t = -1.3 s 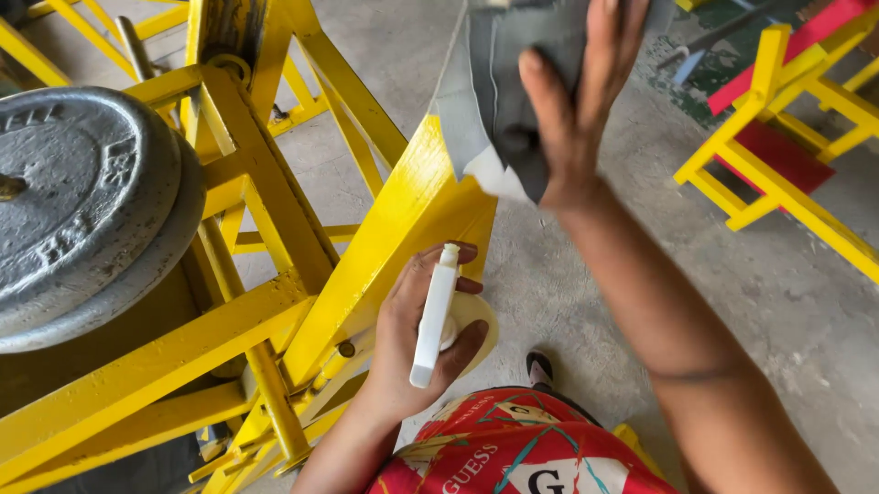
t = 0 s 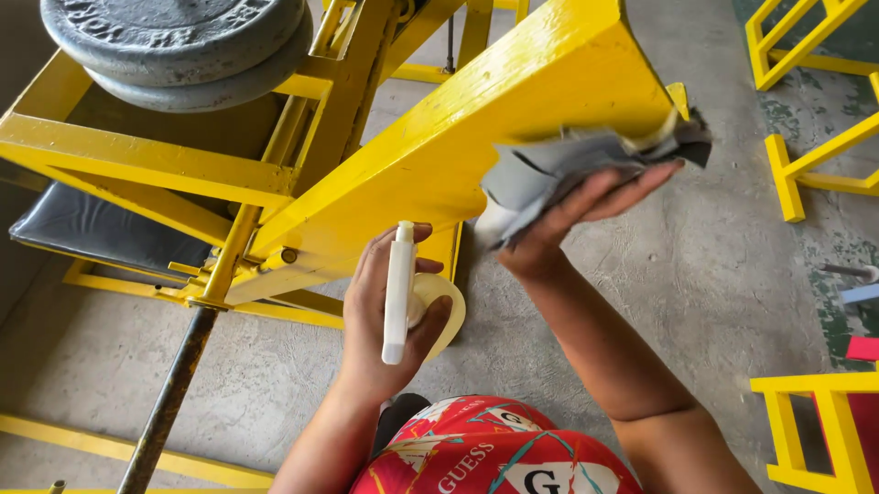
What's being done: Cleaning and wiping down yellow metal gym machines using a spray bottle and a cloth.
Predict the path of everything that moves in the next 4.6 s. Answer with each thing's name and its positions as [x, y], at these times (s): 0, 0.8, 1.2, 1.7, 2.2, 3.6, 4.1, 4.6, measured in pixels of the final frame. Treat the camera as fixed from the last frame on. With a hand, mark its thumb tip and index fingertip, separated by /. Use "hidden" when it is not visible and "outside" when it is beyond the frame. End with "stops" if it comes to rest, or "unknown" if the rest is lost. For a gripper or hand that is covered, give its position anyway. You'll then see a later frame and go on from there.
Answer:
white spray bottle: [412, 305] [390, 301] [447, 332] [640, 436] outside outside outside outside
grey cleaning cloth: [570, 172] [478, 266] [498, 331] [601, 358] [805, 445] outside outside outside
left hand: [445, 306]/[421, 232] [424, 308]/[411, 241] [465, 355]/[483, 288] [619, 471]/[685, 388] outside outside outside outside
right hand: [497, 194]/[609, 179] [436, 277]/[436, 267] [487, 329]/[476, 321] [638, 397]/[613, 376] outside outside outside outside

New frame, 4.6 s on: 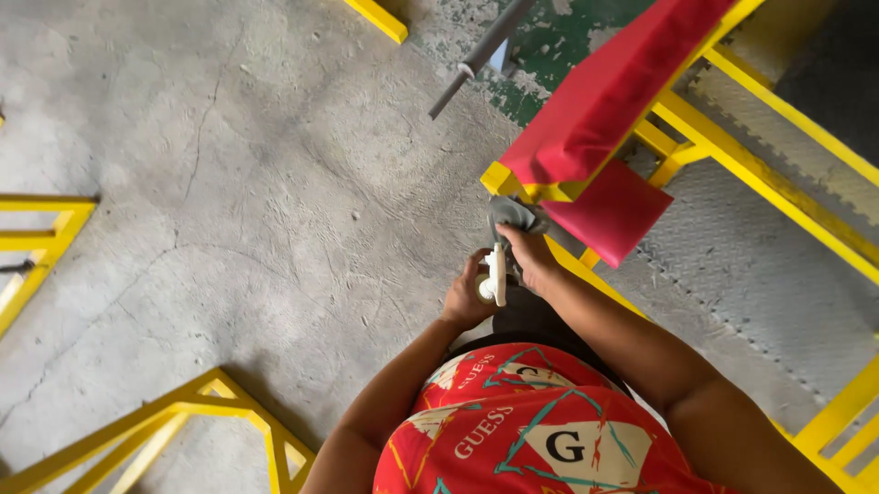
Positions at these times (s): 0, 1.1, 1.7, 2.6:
white spray bottle: [492, 280] [491, 225] [473, 207] [455, 185]
grey cleaning cloth: [514, 217] [513, 169] [520, 166] [517, 199]
left hand: [504, 301]/[488, 248] [506, 230]/[478, 197] [494, 208]/[463, 183] [461, 198]/[465, 160]
right hand: [501, 218]/[501, 213] [505, 178]/[507, 158] [514, 165]/[510, 170] [511, 196]/[509, 196]

